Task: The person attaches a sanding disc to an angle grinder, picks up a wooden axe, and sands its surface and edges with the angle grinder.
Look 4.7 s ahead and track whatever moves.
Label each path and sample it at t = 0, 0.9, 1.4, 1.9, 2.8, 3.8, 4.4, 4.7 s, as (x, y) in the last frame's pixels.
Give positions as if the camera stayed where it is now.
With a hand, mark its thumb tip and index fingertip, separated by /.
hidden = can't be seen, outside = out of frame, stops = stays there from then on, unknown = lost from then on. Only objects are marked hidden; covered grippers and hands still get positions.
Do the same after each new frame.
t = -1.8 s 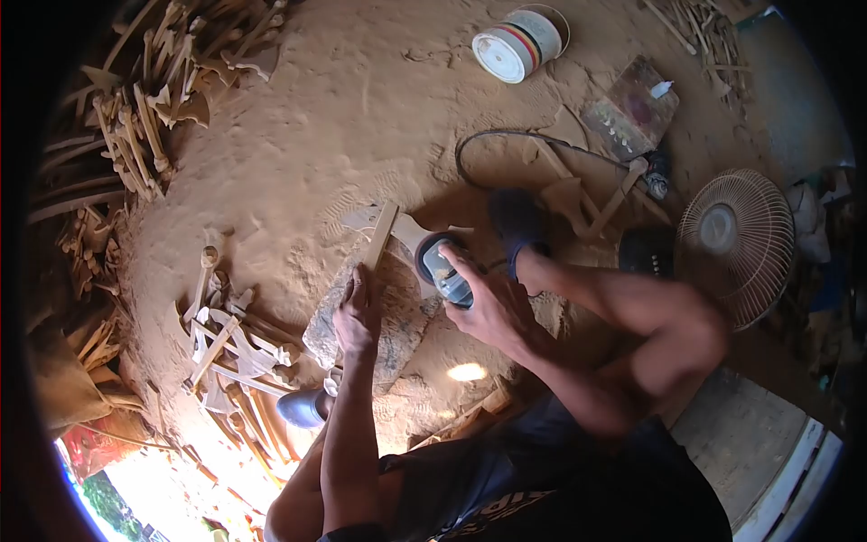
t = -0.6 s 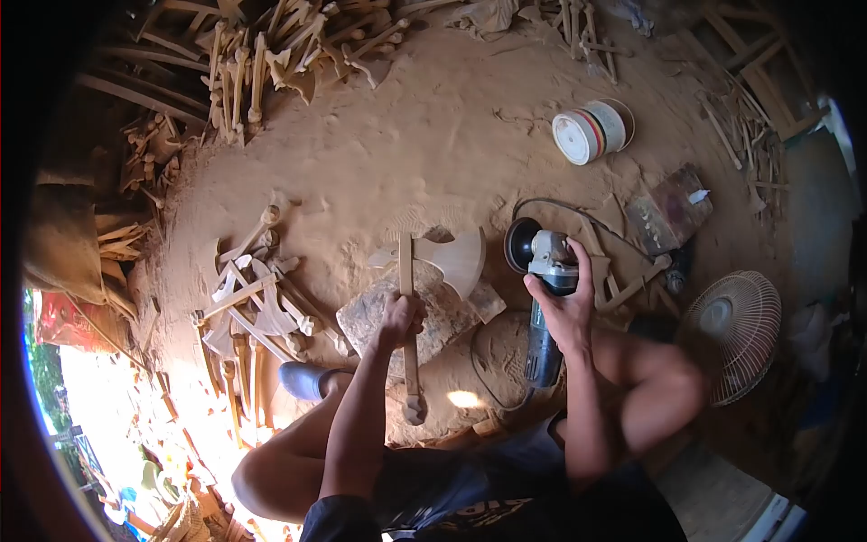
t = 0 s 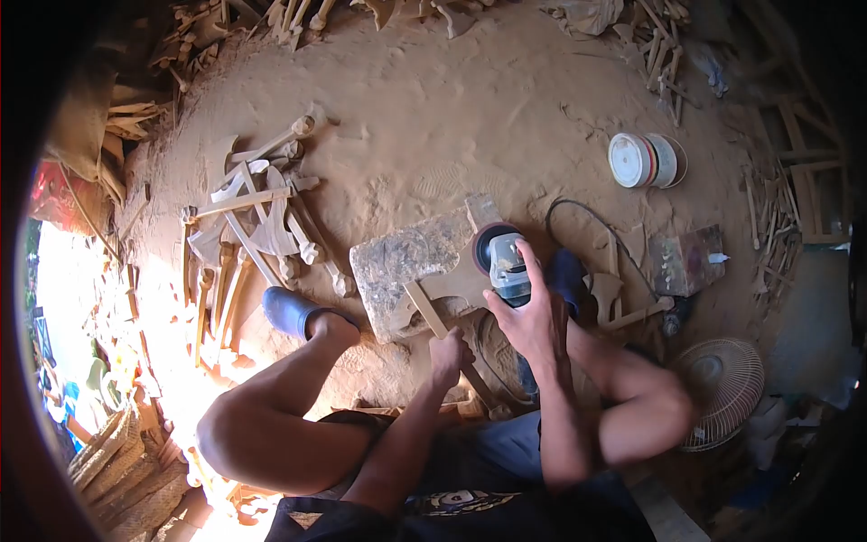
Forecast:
blue and silver angle grinder: (512, 282) (445, 292) (443, 295) (469, 289) (441, 291) (463, 292) (571, 286) (576, 295)
carved wooden axe: (444, 331) (436, 320) (436, 317) (438, 317) (437, 315) (436, 318) (394, 248) (416, 254)
left hand: (459, 328)/(460, 339) (457, 319)/(461, 330) (457, 322)/(462, 331) (459, 322)/(465, 331) (458, 321)/(462, 332) (458, 321)/(463, 331) (417, 251)/(403, 270) (429, 257)/(409, 250)
right hand: (492, 294)/(524, 243) (436, 308)/(446, 253) (433, 311)/(444, 256) (456, 303)/(474, 253) (429, 305)/(440, 253) (446, 307)/(465, 256) (569, 270)/(608, 243) (565, 277)/(605, 251)

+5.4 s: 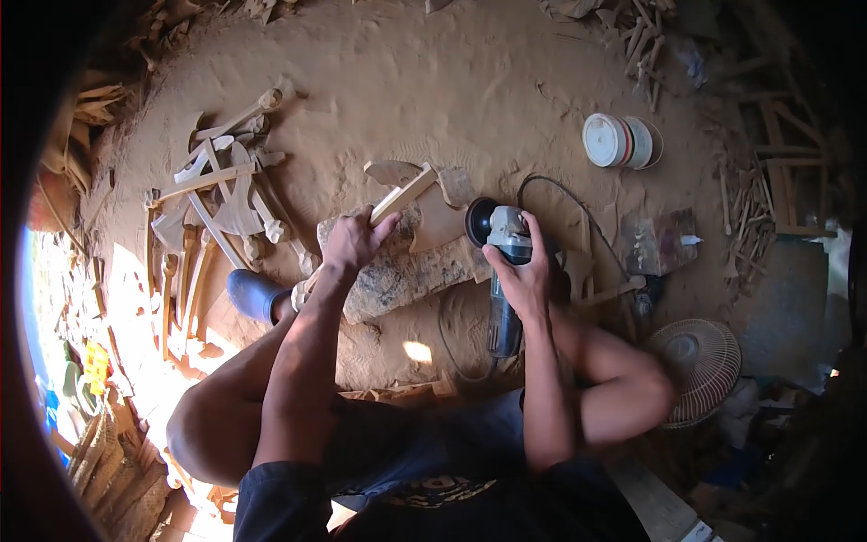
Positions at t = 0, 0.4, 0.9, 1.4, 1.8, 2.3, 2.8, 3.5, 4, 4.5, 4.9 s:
blue and silver angle grinder: (508, 262) (520, 257) (516, 255) (513, 256) (506, 249) (478, 242) (476, 242) (476, 253) (488, 250) stops
right hand: (489, 248)/(522, 216) (501, 248)/(537, 216) (499, 249)/(530, 217) (492, 245)/(525, 213) (486, 235)/(522, 203) (454, 228)/(490, 191) (450, 232)/(486, 191) (453, 241)/(487, 204) (465, 238)/(505, 200) (461, 250)/(501, 212) (461, 232)/(498, 199)

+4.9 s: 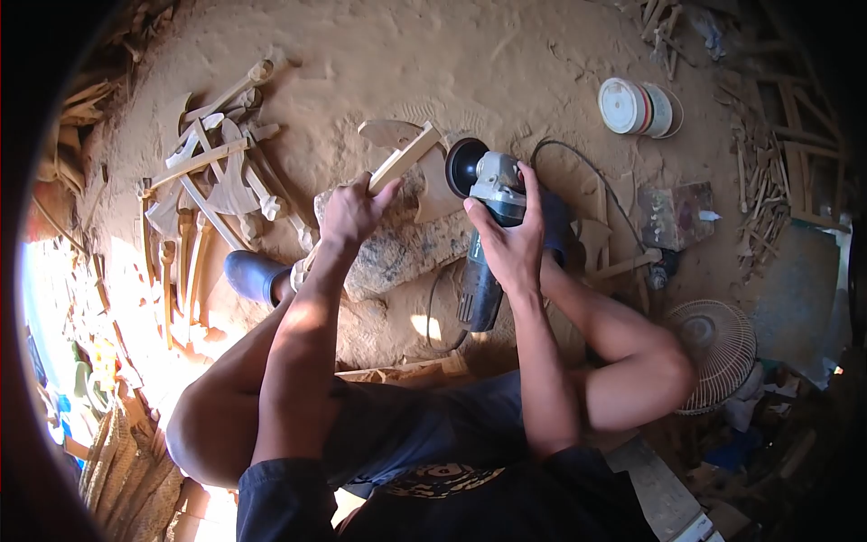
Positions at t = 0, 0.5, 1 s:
blue and silver angle grinder: (494, 220) (504, 217) (569, 222)
carved wooden axe: (383, 175) (385, 174) (372, 189)
left hand: (397, 183)/(373, 187) (397, 181)/(372, 186) (388, 158)/(396, 175)
right hand: (471, 203)/(513, 166) (482, 225)/(522, 179) (542, 221)/(595, 185)

